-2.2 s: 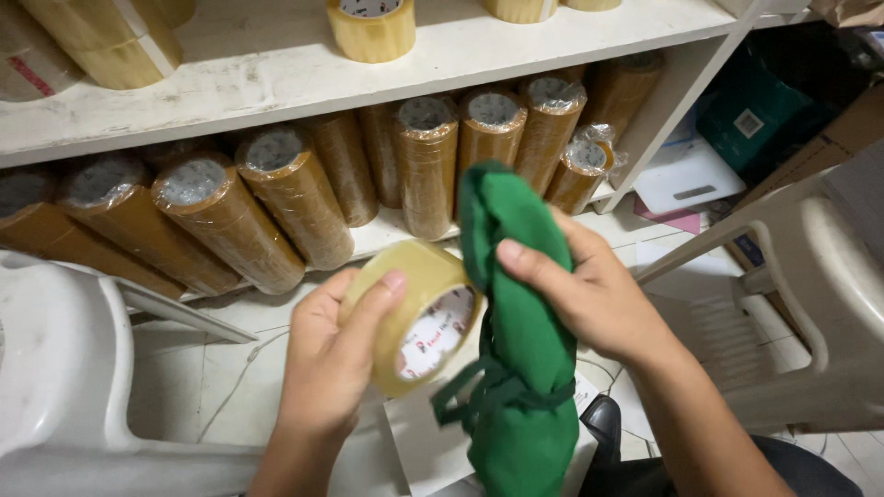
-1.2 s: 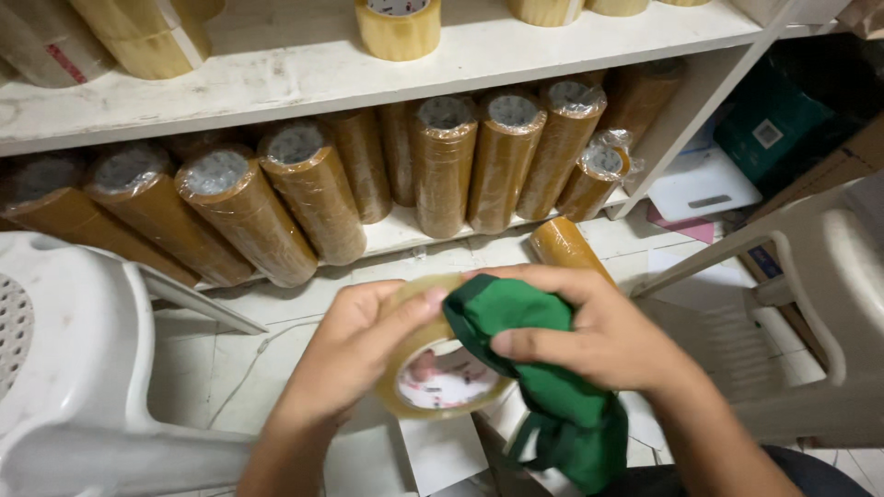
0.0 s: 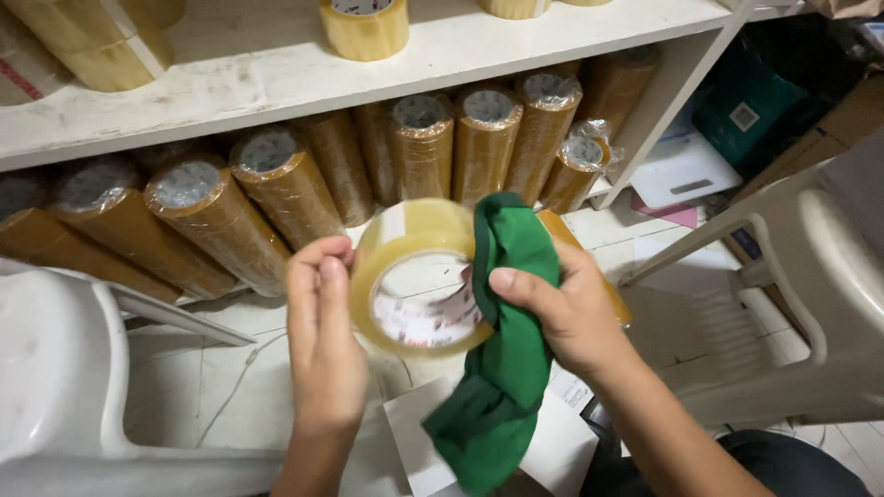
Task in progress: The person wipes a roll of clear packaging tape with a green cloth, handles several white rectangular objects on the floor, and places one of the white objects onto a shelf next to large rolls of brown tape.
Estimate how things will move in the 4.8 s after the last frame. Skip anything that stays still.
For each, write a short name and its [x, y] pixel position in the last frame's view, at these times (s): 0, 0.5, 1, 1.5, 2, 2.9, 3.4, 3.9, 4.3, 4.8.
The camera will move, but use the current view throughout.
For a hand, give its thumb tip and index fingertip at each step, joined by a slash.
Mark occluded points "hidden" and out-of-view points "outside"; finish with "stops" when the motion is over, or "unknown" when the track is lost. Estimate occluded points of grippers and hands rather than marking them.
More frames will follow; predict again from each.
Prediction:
clear packaging tape roll: [420, 277] [368, 297] [412, 339] [415, 320] [371, 308] [430, 323] [487, 242] [494, 104] [512, 66] outside
green cloth: [504, 345] [449, 372] [506, 353] [490, 432] [509, 401] [496, 369] hidden hidden hidden hidden
left hand: [328, 275]/[347, 254] [329, 281]/[350, 240] [425, 375]/[412, 231] [451, 374]/[397, 247] [407, 360]/[348, 226] [457, 388]/[433, 250] [489, 281]/[512, 159] [505, 175]/[437, 66] [484, 77]/[471, 23] outside
right hand: [500, 285]/[508, 285] [438, 353]/[445, 266] [481, 253]/[451, 236] [437, 318]/[406, 346] [519, 303]/[533, 300] [495, 290]/[506, 278] [534, 267]/[485, 160] [535, 129]/[535, 58] [533, 69]/[560, 20] outside

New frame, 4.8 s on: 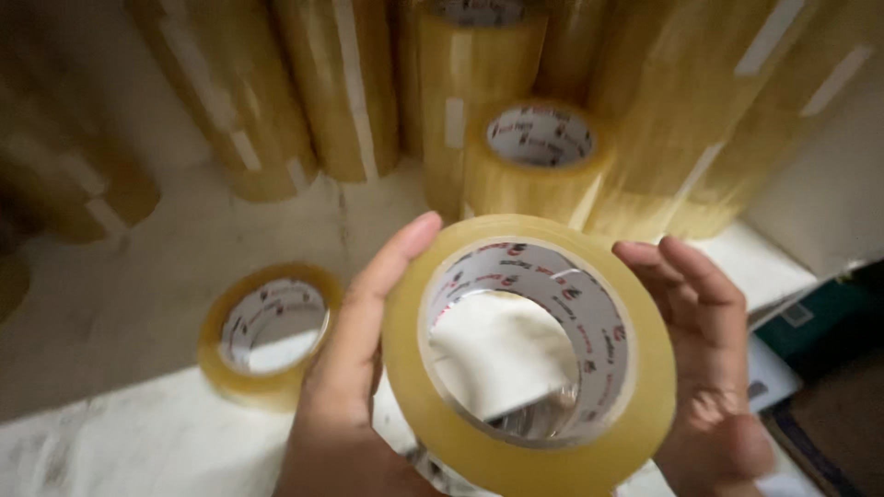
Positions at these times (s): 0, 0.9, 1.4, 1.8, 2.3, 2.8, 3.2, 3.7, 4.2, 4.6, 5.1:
clear packaging tape roll: [529, 356] [462, 68] [503, 55] [512, 20] outside outside outside outside hidden hidden hidden
clear packaging tape roll: [272, 335] [272, 335] [272, 335] [272, 335] [272, 335] [272, 335] [272, 335] [272, 335] [288, 345] outside outside
left hand: [500, 396]/[440, 220] [518, 159]/outside [545, 150]/outside [568, 97]/outside [545, 4]/outside [534, 33]/outside [521, 78]/outside [382, 341]/[334, 284] [337, 389]/[293, 388] outside outside
right hand: [758, 449]/[673, 258] [498, 252]/[590, 183] [492, 260]/[590, 192] [483, 262]/[588, 195] [484, 264]/[590, 198] [482, 265]/[583, 203] [487, 259]/[584, 194] [495, 248]/[586, 175] [581, 383]/[670, 337] outside outside

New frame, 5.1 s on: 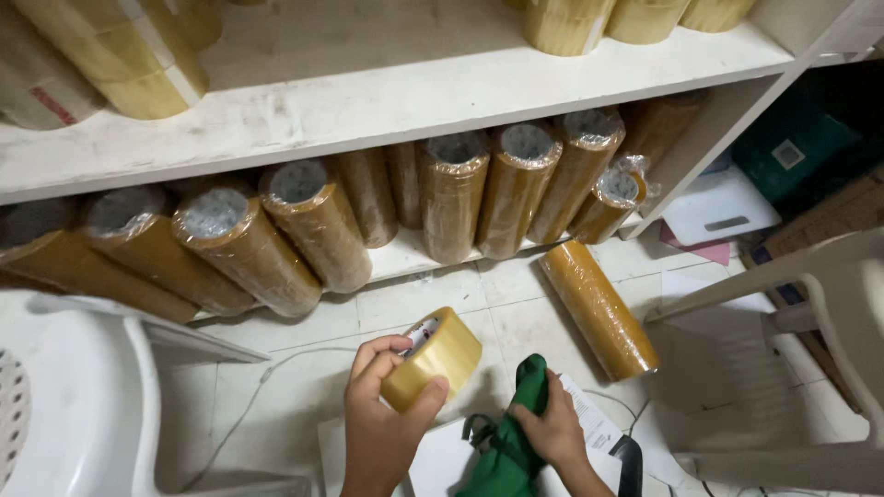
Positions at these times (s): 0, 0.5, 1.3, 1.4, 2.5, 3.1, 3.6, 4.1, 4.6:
clear packaging tape roll: [432, 359] [439, 406] [444, 425] [440, 436] [417, 483] [450, 473] [436, 464] [445, 471] [444, 449]
green cloth: [511, 442] [503, 420] [516, 461] [511, 465] [477, 451] [524, 444] [534, 449] [514, 458] [535, 424]
left hand: [440, 389]/[421, 395] [450, 391]/[428, 423] [512, 463]/[455, 422] [506, 457]/[438, 454] [375, 413]/[415, 434] [374, 404]/[412, 467] [356, 410]/[424, 424] [448, 424]/[438, 469] [366, 414]/[470, 395]
right hand: [515, 415]/[550, 378] [525, 395]/[495, 356] [487, 430]/[473, 398] [485, 431]/[470, 396] [456, 494]/[453, 456] [520, 453]/[493, 410] outside/[496, 383] outside/[468, 418] [510, 481]/[497, 384]

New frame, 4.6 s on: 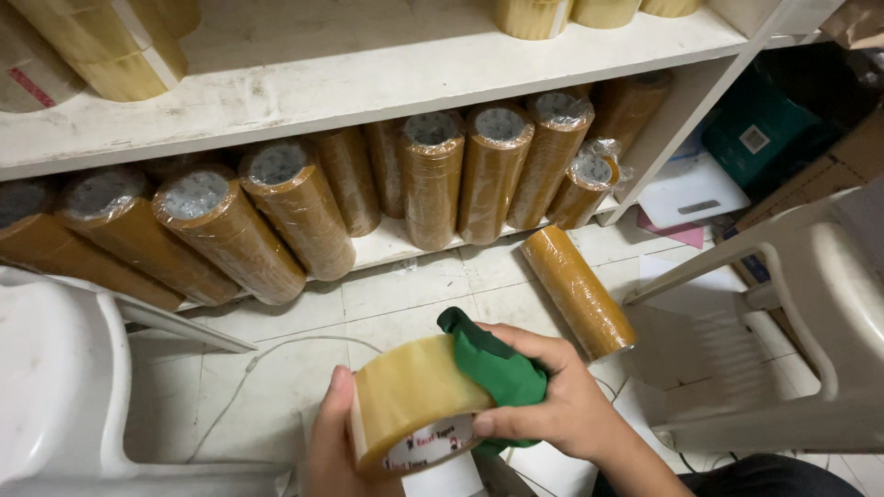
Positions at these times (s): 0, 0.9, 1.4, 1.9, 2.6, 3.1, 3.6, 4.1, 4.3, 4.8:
clear packaging tape roll: [418, 407] [378, 340] [351, 341] [375, 379] [363, 372] [355, 363] [342, 375] [360, 412] [351, 381] [370, 393]
green cloth: [500, 373] [477, 305] [453, 313] [442, 348] [462, 339] [471, 333] [481, 333] [440, 379] [476, 338] [453, 364]
left hand: [344, 379]/[446, 362] [320, 393]/[309, 307] [251, 305]/[349, 294] [380, 329]/[375, 372] [352, 337]/[364, 355] [295, 324]/[327, 318] [247, 329]/[301, 340] [377, 350]/[365, 378] [280, 336]/[279, 361] [385, 343]/[372, 383]
right hand: [481, 434]/[471, 348] [451, 368]/[436, 275] [428, 365]/[411, 304] [424, 420]/[400, 316] [444, 406]/[424, 300] [448, 404]/[430, 301] [457, 416]/[430, 322] [412, 458]/[404, 346] [447, 428]/[423, 320] [424, 444]/[415, 331]

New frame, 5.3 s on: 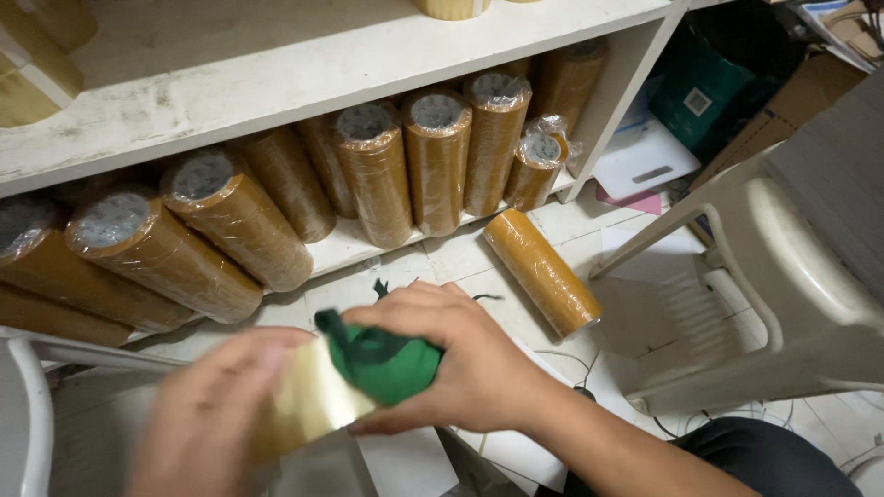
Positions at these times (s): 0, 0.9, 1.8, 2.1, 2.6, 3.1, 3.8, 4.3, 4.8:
clear packaging tape roll: [307, 400] [328, 386] [335, 374] [333, 390] [333, 403] [336, 388] [278, 399] [286, 389] [289, 363]
green cloth: [384, 362] [398, 347] [406, 334] [405, 346] [393, 372] [396, 357] [366, 341] [386, 300] [413, 308]
left hand: [279, 364]/[312, 360] [298, 345]/[311, 380] [296, 345]/[316, 373] [295, 355]/[305, 395] [355, 365]/[317, 422] [358, 370]/[357, 378] [310, 351]/[316, 351] [98, 363]/[230, 360] [171, 364]/[245, 406]
right hand: [359, 442]/[341, 333] [371, 446]/[354, 321] [383, 429]/[365, 311] [386, 453]/[368, 319] [365, 471]/[338, 358] [372, 456]/[347, 342] [366, 416]/[346, 286] [399, 347]/[389, 265] [387, 391]/[377, 267]

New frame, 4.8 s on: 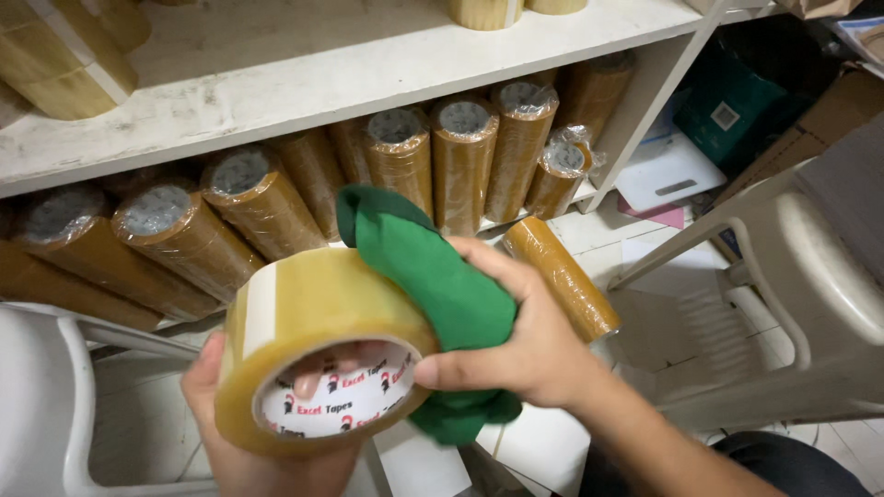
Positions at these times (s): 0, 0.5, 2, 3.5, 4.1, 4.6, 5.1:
clear packaging tape roll: [326, 352] [323, 365] [336, 377] [346, 348] [353, 356] [352, 378] [340, 337]
green cloth: [449, 304] [425, 299] [435, 306] [449, 299] [450, 298] [431, 306] [415, 286]
left hand: [219, 347]/[286, 390] [199, 307]/[332, 293] [246, 324]/[314, 323] [241, 323]/[315, 390] [251, 320]/[335, 319] [322, 335]/[321, 388] [284, 309]/[348, 348]
right hand: [424, 382]/[414, 263] [421, 402]/[409, 266] [418, 401]/[410, 278] [432, 368]/[411, 275] [441, 360]/[422, 280] [425, 407]/[419, 276] [408, 342]/[415, 251]

